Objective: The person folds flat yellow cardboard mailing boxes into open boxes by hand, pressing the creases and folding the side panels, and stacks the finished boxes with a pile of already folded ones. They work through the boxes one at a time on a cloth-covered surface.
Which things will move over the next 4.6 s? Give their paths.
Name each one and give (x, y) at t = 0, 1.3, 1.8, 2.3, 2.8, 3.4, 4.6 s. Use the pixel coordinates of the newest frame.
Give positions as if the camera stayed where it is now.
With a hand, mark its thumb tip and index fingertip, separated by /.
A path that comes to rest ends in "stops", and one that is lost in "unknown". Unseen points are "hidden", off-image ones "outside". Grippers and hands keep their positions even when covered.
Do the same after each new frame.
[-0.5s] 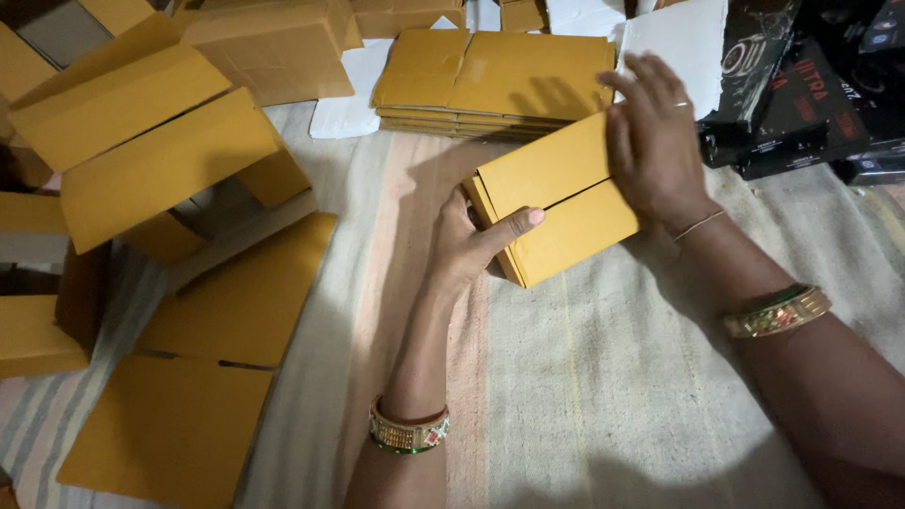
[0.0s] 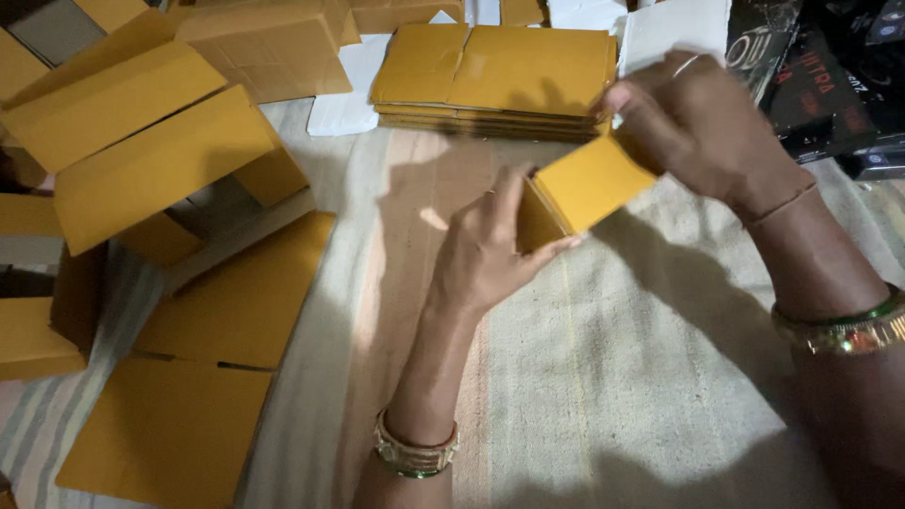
yellow cardboard mailing box: (594, 184) (577, 223) (607, 197) (606, 195) (579, 225) (611, 194) (564, 180)
left hand: (574, 237)/(533, 169) (567, 244)/(519, 171) (559, 254)/(528, 185) (548, 257)/(527, 193) (555, 253)/(523, 189) (549, 255)/(529, 192) (547, 232)/(527, 205)
right hand: (609, 93)/(608, 102) (530, 168)/(535, 167) (598, 115)/(592, 130) (610, 99)/(613, 106) (534, 157)/(546, 157) (651, 78)/(645, 104) (642, 89)/(645, 61)

